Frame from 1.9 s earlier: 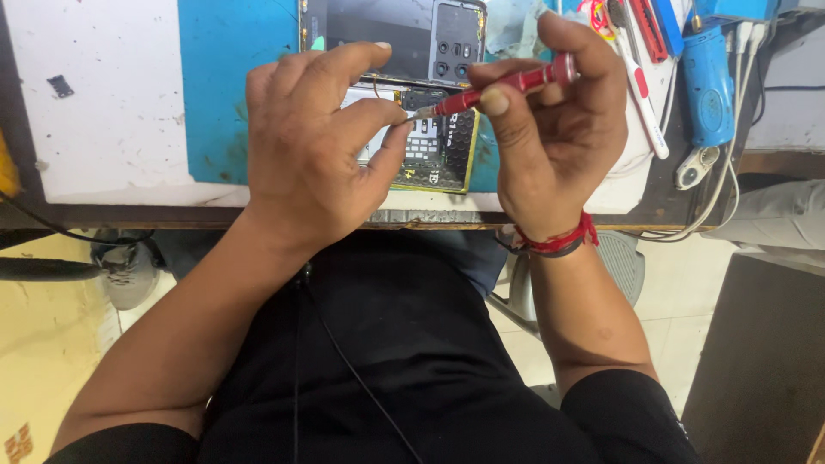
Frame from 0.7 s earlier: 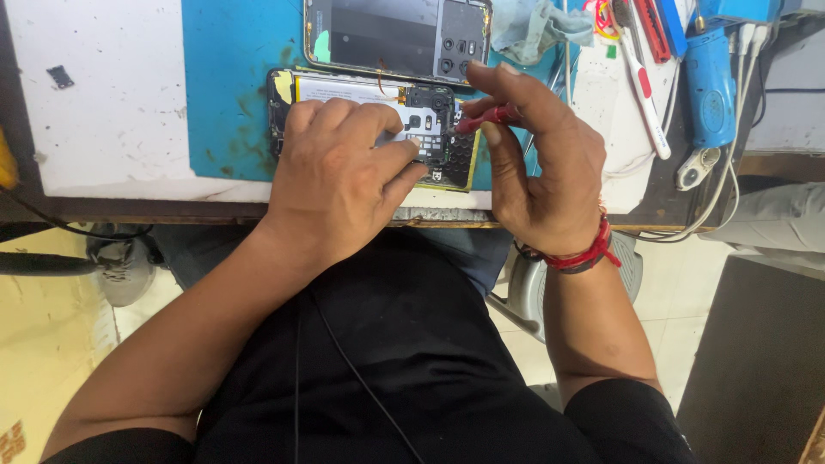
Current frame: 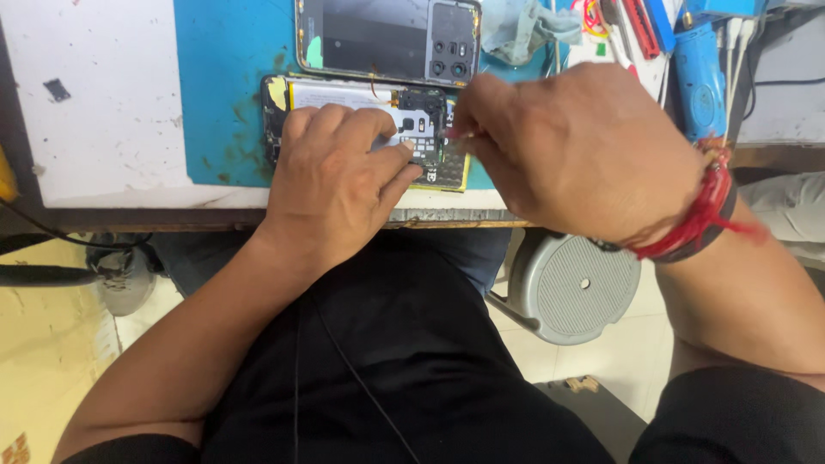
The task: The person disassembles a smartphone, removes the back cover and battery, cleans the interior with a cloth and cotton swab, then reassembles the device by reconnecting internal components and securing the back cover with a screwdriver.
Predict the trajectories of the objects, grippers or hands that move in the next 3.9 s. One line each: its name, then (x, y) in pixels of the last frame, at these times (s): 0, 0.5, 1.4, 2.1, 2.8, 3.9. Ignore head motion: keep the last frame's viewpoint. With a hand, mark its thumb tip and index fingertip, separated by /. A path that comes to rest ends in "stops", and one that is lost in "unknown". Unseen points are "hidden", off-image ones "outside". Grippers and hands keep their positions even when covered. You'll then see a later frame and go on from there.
red precision screwdriver: (459, 133) (459, 125) outside (457, 101) (508, 139) (462, 162)
left hand: (416, 174)/(409, 154) (412, 175)/(406, 156) (364, 161)/(347, 148) (370, 133)/(363, 124) (426, 186)/(418, 157) (415, 184)/(410, 160)
right hand: (462, 140)/(505, 119) (457, 126)/(505, 121) (311, 9)/outside (459, 112)/(497, 47) (512, 145)/(552, 106) (462, 177)/(481, 162)

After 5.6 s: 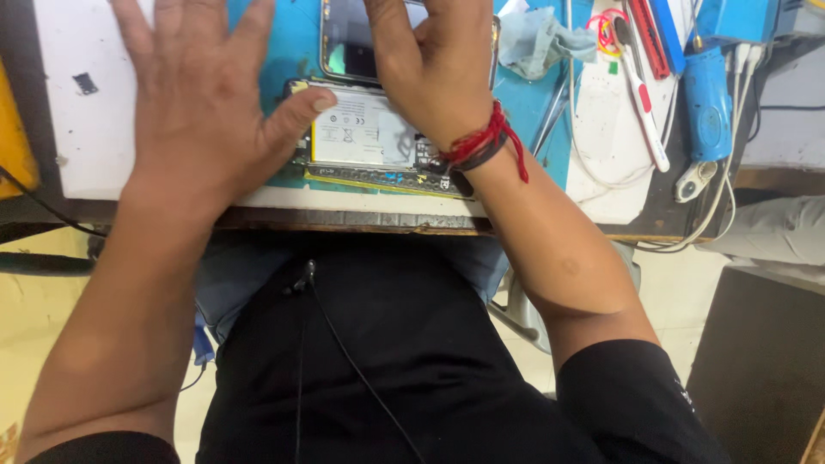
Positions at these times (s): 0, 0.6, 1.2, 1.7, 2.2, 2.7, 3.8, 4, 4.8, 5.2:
red precision screwdriver: hidden outside (502, 68) (500, 102) (501, 119) (499, 125) (455, 145) (450, 146) hidden hidden
left hand: (317, 110)/(256, 10) (323, 91)/(275, 10) (378, 111)/(373, 104) (394, 131)/(391, 115) (402, 136)/(399, 123) (405, 136)/(406, 123) (413, 182)/(401, 147) (412, 180)/(402, 146) stops
right hand: outside outside (519, 67)/(556, 15) (513, 111)/(560, 64) (511, 128)/(555, 88) (507, 133)/(554, 91) (453, 150)/(462, 110) (446, 152)/(453, 116) (448, 162)/(466, 149) (447, 159)/(450, 137)

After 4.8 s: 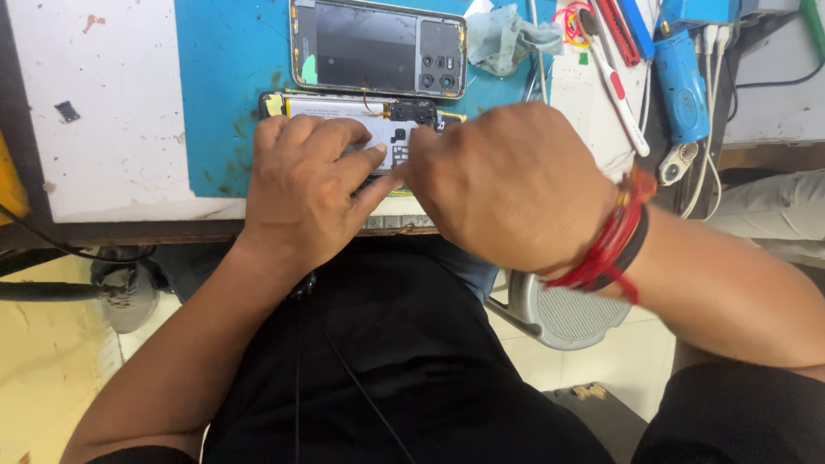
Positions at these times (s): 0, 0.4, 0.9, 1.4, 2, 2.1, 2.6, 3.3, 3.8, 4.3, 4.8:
red precision screwdriver: hidden hidden hidden outside (422, 47) (436, 65) (457, 90) (461, 97) (457, 115) (460, 154) (439, 164)
left hand: (392, 183)/(378, 154) (391, 184)/(379, 158) (388, 184)/(378, 159) (395, 198)/(381, 166) (340, 125)/(307, 91) (353, 124)/(331, 99) (361, 129)/(353, 120) (367, 135)/(362, 109) (375, 139)/(366, 122) (413, 192)/(402, 149) (408, 189)/(400, 154)
right hand: (423, 172)/(441, 157) (421, 169)/(423, 147) (414, 171)/(412, 151) outside (446, 41)/outside (460, 59)/(490, 10) (475, 93)/(513, 43) (473, 102)/(516, 50) (462, 118)/(506, 75) (464, 154)/(477, 107) (441, 168)/(438, 134)

